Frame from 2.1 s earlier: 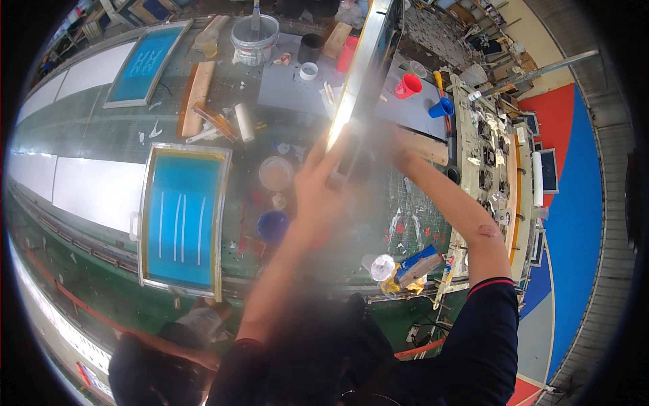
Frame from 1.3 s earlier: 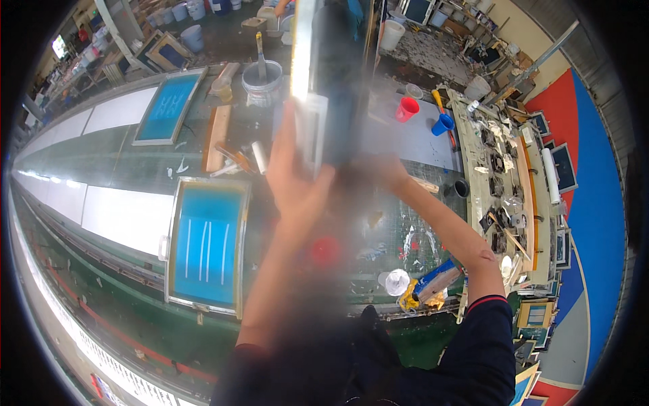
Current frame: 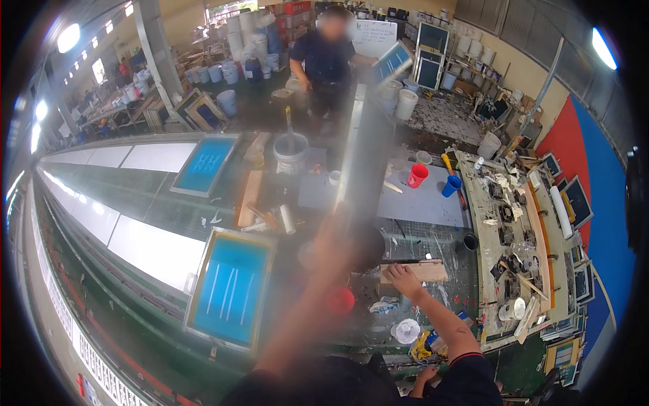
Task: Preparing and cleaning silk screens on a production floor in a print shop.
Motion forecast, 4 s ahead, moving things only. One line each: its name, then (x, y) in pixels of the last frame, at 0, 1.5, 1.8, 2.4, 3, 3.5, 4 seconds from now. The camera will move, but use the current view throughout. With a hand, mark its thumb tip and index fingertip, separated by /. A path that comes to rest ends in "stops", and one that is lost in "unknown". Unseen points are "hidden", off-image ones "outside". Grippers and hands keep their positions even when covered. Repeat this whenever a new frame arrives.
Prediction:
silk screen frame with dark teal mesh and white handle: (363, 157) (364, 162) (358, 183) (359, 191) (329, 188) (350, 239) (455, 232)
wooden squeegee with black-inked blade: (415, 272) (422, 244) (429, 236) (439, 230) (494, 226) (535, 234) (529, 318)
left hand: (345, 239)/(341, 206) (350, 225)/(341, 199) (354, 224)/(340, 198) (356, 224)/(344, 194) (276, 235)/(284, 219) (260, 282)/(269, 274) (269, 287)/(277, 280)
right hand: (395, 278)/(389, 270) (418, 229)/(418, 230) (449, 217)/(441, 218) (448, 211)/(445, 214) (537, 210)/(529, 200) (585, 242)/(575, 220) (574, 363)/(592, 312)

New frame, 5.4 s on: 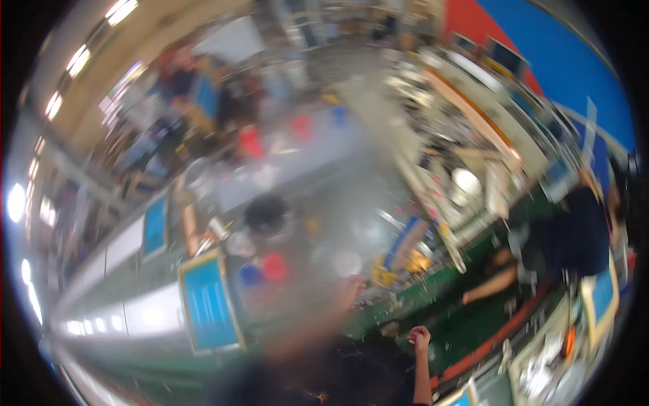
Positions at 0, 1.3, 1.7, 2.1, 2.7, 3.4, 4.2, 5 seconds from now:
left hand: (361, 282)/(366, 279) (504, 241)/(502, 236) (521, 233)/(518, 230) (555, 237)/(555, 241) (520, 290)/(514, 299) (502, 266)/(493, 267) (550, 198)/(544, 194) (545, 142)/(543, 139)
right hand: (414, 332)/(413, 330) (506, 298)/(507, 296) (522, 277)/(523, 276) (523, 282)/(520, 283) (464, 287)/(467, 285) (500, 238)/(504, 242) (542, 213)/(542, 213) (558, 206)/(559, 207)

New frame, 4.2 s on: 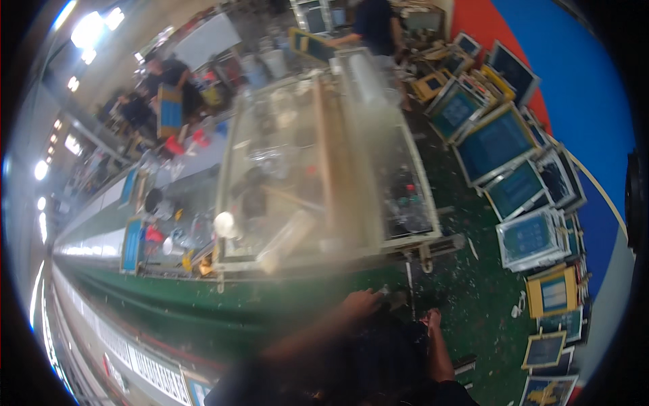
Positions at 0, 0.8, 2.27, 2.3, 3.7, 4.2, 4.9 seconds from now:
left hand: (380, 309)/(381, 298) (458, 221)/(460, 214) (445, 213)/(439, 212) (449, 201)/(443, 199) (396, 72)/(395, 75) (388, 80)/(388, 83) (361, 79)/(361, 82)
right hand: (430, 311)/(429, 311) (483, 312)/(483, 315) (508, 171)/(507, 170) (502, 165)/(501, 163) (416, 65)/(413, 64) (401, 63)/(398, 64) (379, 60)/(377, 62)

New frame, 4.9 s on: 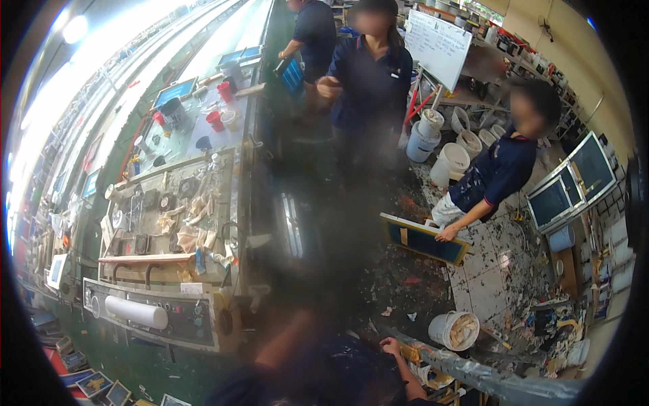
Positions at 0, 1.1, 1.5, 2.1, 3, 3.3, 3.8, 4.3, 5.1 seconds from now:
left hand: (314, 314)/(314, 314) (313, 303)/(314, 304) (322, 289)/(324, 289) (313, 293)/(314, 293) (318, 286)/(320, 287) (325, 276)/(326, 278) (314, 287)/(315, 288) (313, 298)/(313, 299) (309, 299)/(310, 300)
right hand: (386, 346)/(381, 343) (400, 325)/(398, 321) (400, 312)/(397, 308) (397, 320)/(396, 316) (399, 318)/(399, 313) (395, 306)/(396, 306) (396, 298)/(396, 305) (394, 303)/(393, 307) (390, 311)/(392, 319)

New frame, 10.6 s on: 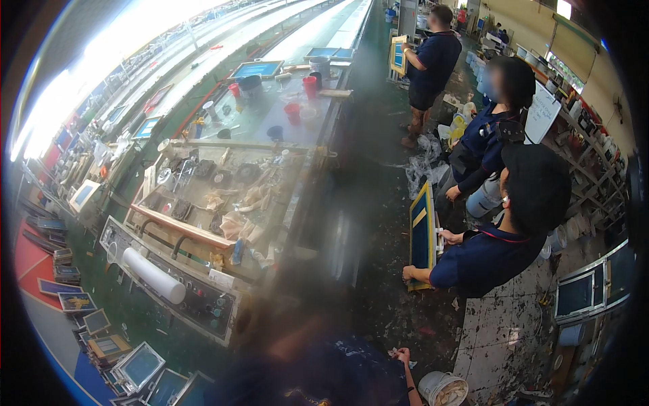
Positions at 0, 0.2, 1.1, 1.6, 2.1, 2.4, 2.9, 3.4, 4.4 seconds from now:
left hand: (328, 321)/(327, 321) (328, 321)/(327, 321) (355, 311)/(359, 307) (371, 322)/(376, 311) (366, 323)/(373, 310) (367, 324)/(374, 311) (364, 326)/(370, 315) (366, 333)/(377, 320) (364, 332)/(376, 318)
right hand: (393, 351)/(399, 350) (394, 351)/(399, 349) (378, 330)/(379, 329) (369, 327)/(370, 323) (366, 325)/(368, 324) (367, 327)/(369, 325) (364, 331)/(366, 327) (366, 334)/(369, 330) (363, 332)/(365, 326)

